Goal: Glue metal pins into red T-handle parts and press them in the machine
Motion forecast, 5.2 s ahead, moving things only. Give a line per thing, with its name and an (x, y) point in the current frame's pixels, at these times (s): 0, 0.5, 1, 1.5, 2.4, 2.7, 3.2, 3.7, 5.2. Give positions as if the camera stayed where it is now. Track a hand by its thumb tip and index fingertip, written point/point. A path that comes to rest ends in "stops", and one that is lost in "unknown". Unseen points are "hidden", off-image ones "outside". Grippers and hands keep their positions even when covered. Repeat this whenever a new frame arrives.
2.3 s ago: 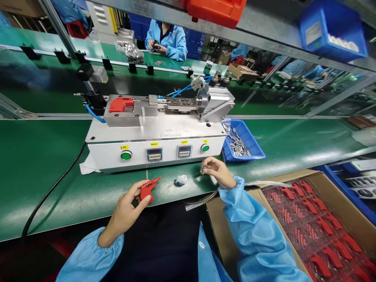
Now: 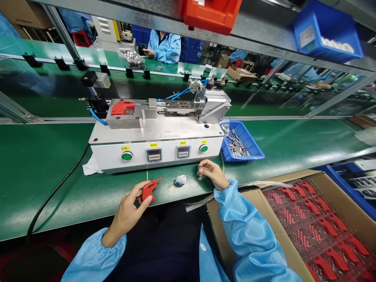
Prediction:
red plastic T-handle part: (122, 108) (122, 108) (122, 108) (122, 108) (122, 108) (122, 108) (122, 108) (122, 108) (135, 191)
red plastic T-handle part: (149, 191) (149, 191) (149, 191) (149, 191) (148, 190) (144, 183) (143, 179) (141, 179) (105, 104)
short silver metal pin: (200, 169) (200, 169) (200, 169) (200, 169) (198, 166) (203, 151) (141, 96) (143, 96) hidden
left hand: (149, 195)/(149, 183) (150, 195)/(149, 183) (150, 195)/(149, 183) (150, 195)/(150, 183) (149, 195)/(149, 183) (144, 187)/(147, 176) (143, 184)/(147, 173) (141, 183)/(146, 173) (105, 110)/(106, 96)
right hand: (197, 169)/(200, 166) (197, 169)/(200, 166) (196, 170)/(200, 166) (196, 168)/(199, 166) (196, 167)/(200, 164) (201, 154)/(204, 151) (144, 95)/(141, 98) (137, 98)/(134, 94) (150, 182)/(144, 188)

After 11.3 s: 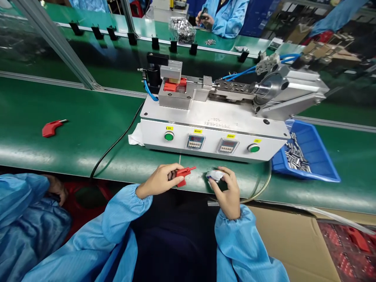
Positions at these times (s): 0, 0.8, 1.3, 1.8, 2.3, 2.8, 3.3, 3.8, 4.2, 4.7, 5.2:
small white glue bottle: (215, 175) (211, 166) (212, 166) (211, 166) (209, 166) (209, 166) (209, 166) (215, 171) (217, 167) (215, 168) (215, 169)
right hand: (210, 176)/(214, 170) (209, 165)/(204, 167) (209, 166)/(205, 167) (208, 165)/(205, 166) (206, 166)/(203, 166) (205, 166)/(202, 164) (205, 167)/(203, 165) (212, 169)/(210, 168) (215, 164)/(212, 164) (211, 164)/(209, 167) (210, 165)/(208, 167)

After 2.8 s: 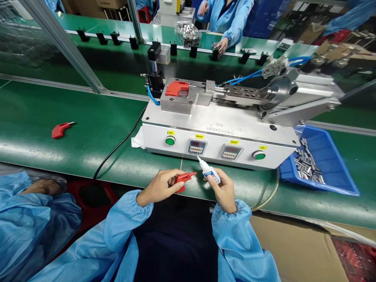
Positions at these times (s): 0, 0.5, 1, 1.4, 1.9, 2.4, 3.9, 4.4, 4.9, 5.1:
small white glue bottle: (210, 172) (210, 172) (216, 178) (219, 174) (216, 175) (216, 176) (217, 182) stops
short silver metal pin: hidden hidden hidden hidden hidden hidden (304, 159) (320, 155) (310, 156) (301, 151)
right hand: (206, 172)/(203, 170) (206, 173)/(205, 171) (213, 176)/(211, 174) (216, 171)/(213, 170) (212, 170)/(211, 173) (211, 171)/(210, 173) (297, 162)/(295, 160) (309, 153)/(316, 152) (310, 157)/(308, 150) (307, 151)/(302, 144)

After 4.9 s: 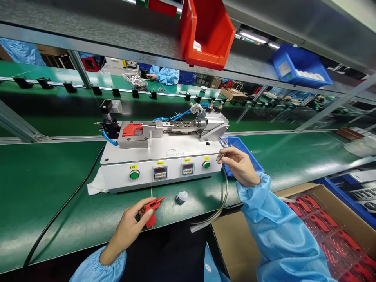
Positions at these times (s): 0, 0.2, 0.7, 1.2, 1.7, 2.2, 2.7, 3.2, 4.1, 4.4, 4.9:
red plastic T-handle part: (152, 210) (151, 210) (152, 208) (154, 203) stops
short silver metal pin: (221, 156) (216, 155) (208, 150) (148, 117) (144, 115) (146, 116) stops
right hand: (220, 157)/(221, 152) (216, 155)/(216, 150) (207, 148)/(207, 148) (146, 117)/(153, 117) (141, 114)/(146, 113) (149, 116)/(146, 116) (148, 117)/(144, 118) (150, 118)/(146, 120) stops

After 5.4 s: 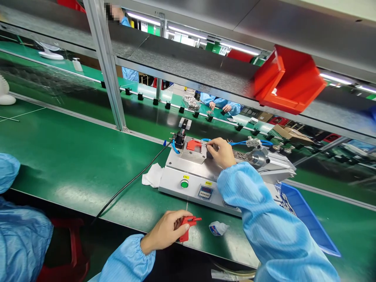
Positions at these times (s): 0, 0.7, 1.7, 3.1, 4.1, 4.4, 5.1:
red plastic T-handle part: (187, 224) (187, 224) (187, 224) (187, 225) (187, 224) (184, 220) (170, 196)
left hand: (186, 225)/(193, 219) (187, 225)/(193, 219) (187, 225)/(193, 219) (187, 225)/(192, 218) (187, 223)/(192, 217) (188, 218)/(189, 212) (177, 194)/(173, 187)
right hand: (208, 145)/(205, 147) (210, 144)/(208, 144) (209, 146)/(204, 149) (204, 146)/(198, 145) (210, 154)/(205, 149) (218, 167)/(212, 161) (203, 145)/(197, 142)

